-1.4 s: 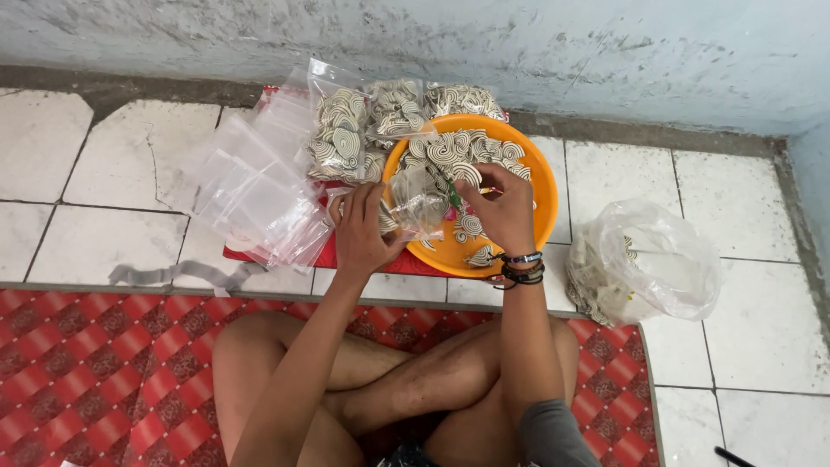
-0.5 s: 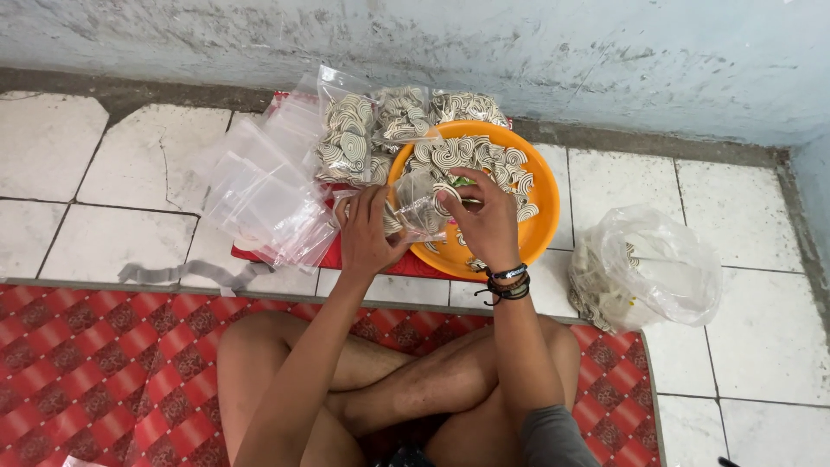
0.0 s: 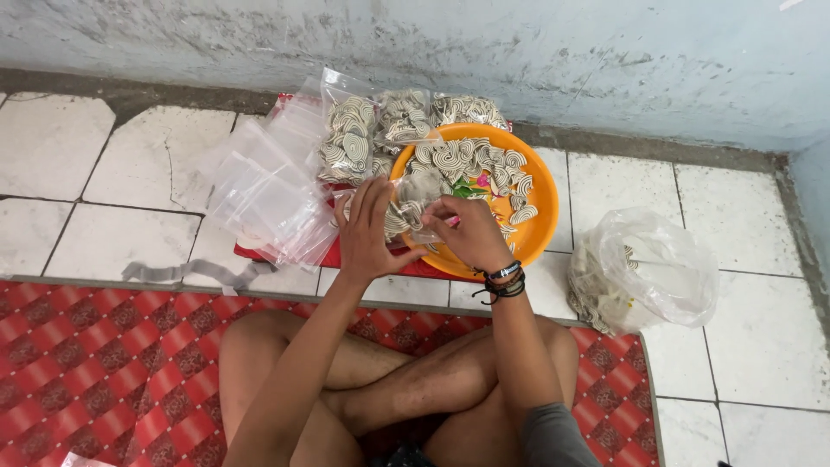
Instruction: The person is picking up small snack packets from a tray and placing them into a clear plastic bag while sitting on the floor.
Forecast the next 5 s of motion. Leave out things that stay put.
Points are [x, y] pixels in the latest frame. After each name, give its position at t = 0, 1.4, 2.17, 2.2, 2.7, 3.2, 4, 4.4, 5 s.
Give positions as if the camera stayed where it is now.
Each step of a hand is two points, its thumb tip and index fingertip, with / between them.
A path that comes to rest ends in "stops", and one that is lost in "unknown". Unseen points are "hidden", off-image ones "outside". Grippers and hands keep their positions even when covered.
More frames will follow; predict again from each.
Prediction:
clear zip bag with spiral snacks: [409, 214] [416, 207] [391, 253] [391, 253] [386, 267] [380, 273] [391, 261] [400, 263] [401, 210]
left hand: [434, 247]/[393, 186] [261, 351]/[251, 302] [361, 263]/[339, 236] [363, 264]/[341, 237] [379, 275]/[361, 244] [382, 285]/[368, 250] [406, 299]/[313, 226] [403, 281]/[396, 234] [402, 233]/[387, 189]
right hand: [427, 219]/[426, 215] [459, 204]/[458, 203] [456, 223]/[454, 213] [454, 224]/[453, 216] [435, 279]/[418, 270] [426, 306]/[393, 272] [426, 265]/[395, 260] [441, 255]/[409, 259] [432, 223]/[437, 194]

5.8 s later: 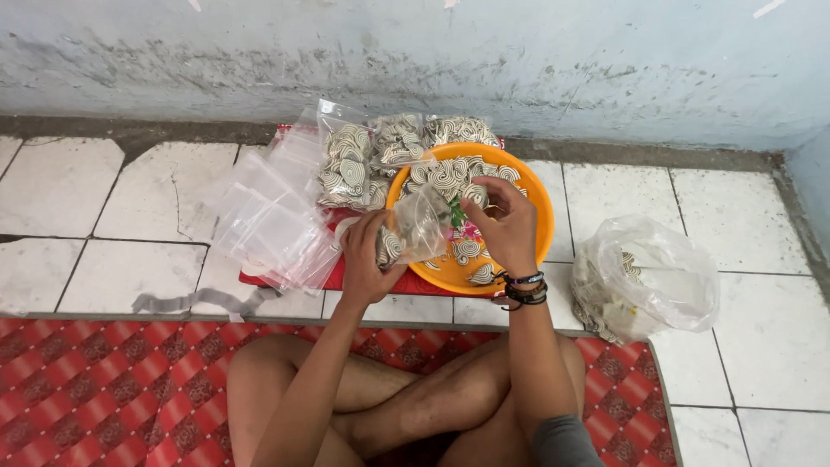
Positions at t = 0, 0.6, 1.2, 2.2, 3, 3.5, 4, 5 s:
spiral striped snack piece: [475, 196] [455, 201] hidden hidden hidden hidden hidden hidden
right hand: [464, 204]/[473, 182] [450, 208]/[455, 188] [453, 210]/[452, 197] [470, 230]/[468, 220] [459, 231]/[454, 207] [434, 243]/[437, 226] [431, 247]/[436, 237] [423, 250]/[430, 238]

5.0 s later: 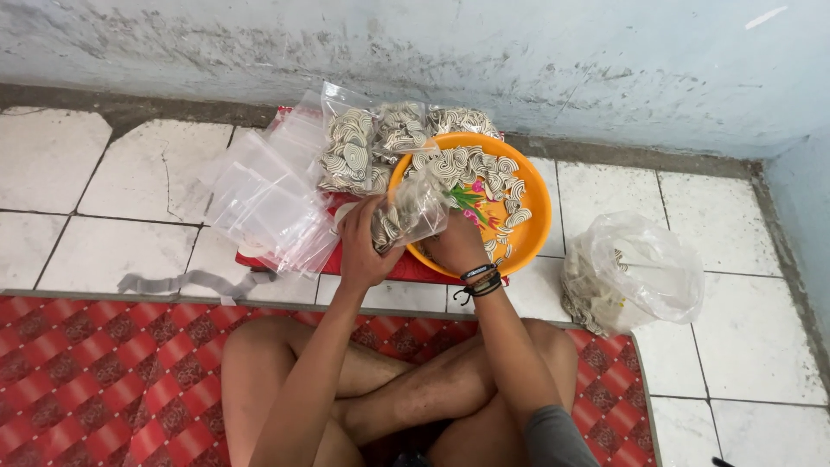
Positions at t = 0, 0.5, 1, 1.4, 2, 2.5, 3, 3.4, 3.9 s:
spiral striped snack piece: hidden hidden hidden hidden [468, 192] [450, 191] hidden hidden hidden
right hand: [422, 236]/[430, 224] [449, 238]/[449, 235] [432, 251]/[435, 236] [435, 246]/[438, 235] [471, 200]/[476, 190] [466, 200]/[456, 182] [480, 205]/[482, 188] [455, 264]/[463, 237] [442, 243]/[443, 229]

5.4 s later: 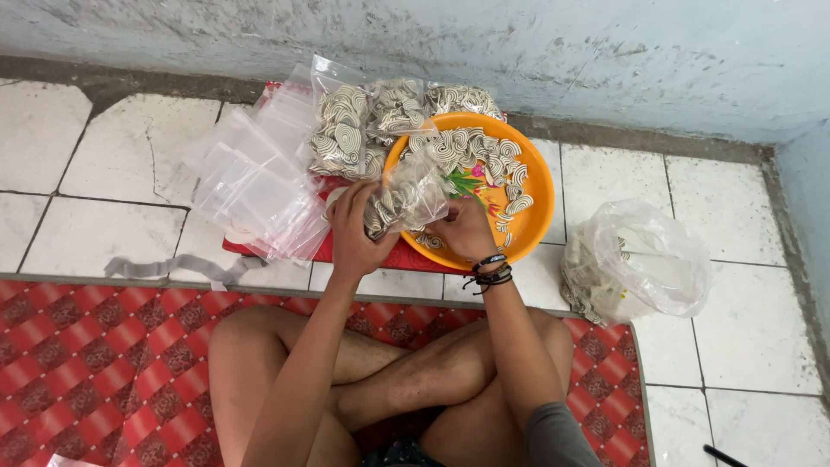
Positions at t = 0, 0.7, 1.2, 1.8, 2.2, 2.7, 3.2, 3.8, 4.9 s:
spiral striped snack piece: hidden [465, 178] [404, 196] stops
right hand: [426, 226]/[426, 218] [476, 184]/[481, 173] [475, 179]/[474, 175] [434, 248]/[430, 235] [445, 233]/[440, 225] [413, 233]/[414, 213] [412, 229]/[412, 199] [413, 230]/[416, 197] [449, 194]/[452, 182]

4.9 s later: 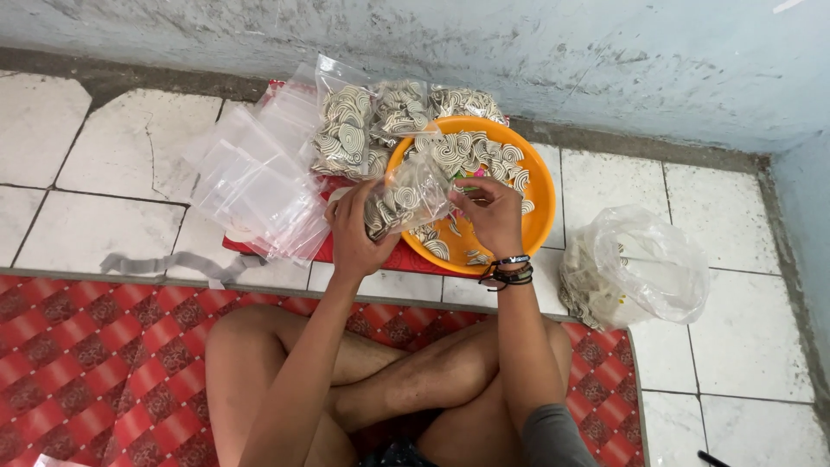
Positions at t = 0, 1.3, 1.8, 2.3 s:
clear zip bag with spiral snacks: [406, 200] [405, 200] [384, 193] [386, 196]
right hand: [451, 197]/[455, 185] [472, 186]/[470, 173] [438, 224]/[435, 199] [438, 212]/[437, 188]

